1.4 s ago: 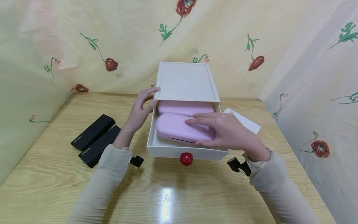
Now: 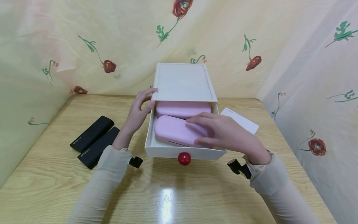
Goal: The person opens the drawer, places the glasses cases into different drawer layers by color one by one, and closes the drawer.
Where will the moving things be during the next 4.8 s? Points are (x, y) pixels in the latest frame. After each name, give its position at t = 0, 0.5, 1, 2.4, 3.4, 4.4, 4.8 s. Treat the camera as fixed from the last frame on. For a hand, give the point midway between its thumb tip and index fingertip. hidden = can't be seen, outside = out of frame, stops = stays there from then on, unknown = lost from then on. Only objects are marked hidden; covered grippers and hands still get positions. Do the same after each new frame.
white drawer with red knob: (185, 138) (185, 138) (185, 138) (185, 138) (185, 137) (185, 130) (185, 125)
right hand: (197, 133) (206, 131) (205, 143) (196, 170) (191, 164) (190, 154) (190, 148)

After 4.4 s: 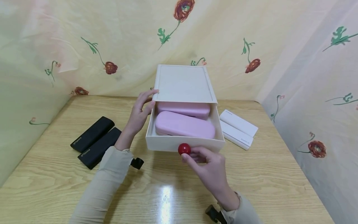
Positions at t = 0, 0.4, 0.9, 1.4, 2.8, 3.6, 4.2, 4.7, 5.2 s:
white drawer with red knob: (185, 131) (185, 126) (185, 120) (185, 117) (185, 111) stops
right hand: (190, 155) (190, 148) (190, 137) (190, 132) (189, 121) (189, 119) stops

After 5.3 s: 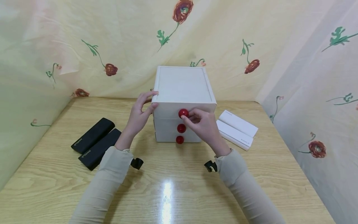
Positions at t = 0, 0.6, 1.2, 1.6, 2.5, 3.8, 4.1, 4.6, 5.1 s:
white drawer with red knob: (182, 126) (182, 126) (182, 126) (182, 126) (180, 127) (180, 131) (181, 132) (181, 135) (182, 138)
right hand: (190, 119) (189, 119) (192, 126) (186, 130) (185, 132) (186, 140) (186, 142) (186, 148) (187, 154)

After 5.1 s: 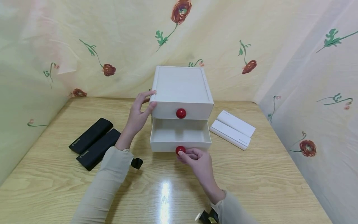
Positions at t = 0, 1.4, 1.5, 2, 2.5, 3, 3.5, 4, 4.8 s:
white drawer with red knob: (181, 138) (181, 145) stops
right hand: (186, 153) (186, 169) (186, 170) (186, 172) (187, 171) (185, 171) (185, 172) (188, 174) (206, 174)

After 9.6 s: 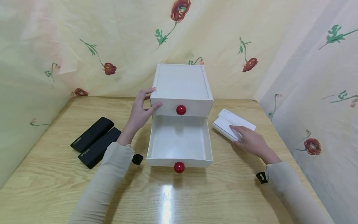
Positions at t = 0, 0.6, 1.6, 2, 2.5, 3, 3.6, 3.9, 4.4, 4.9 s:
white rectangular case: (232, 132) (233, 134) (232, 135) (217, 133) (204, 132) (192, 134) (181, 129) (179, 127) (178, 130) (177, 131)
right hand: (238, 134) (242, 138) (244, 142) (228, 138) (214, 136) (202, 137) (193, 133) (190, 131) (188, 133) (187, 134)

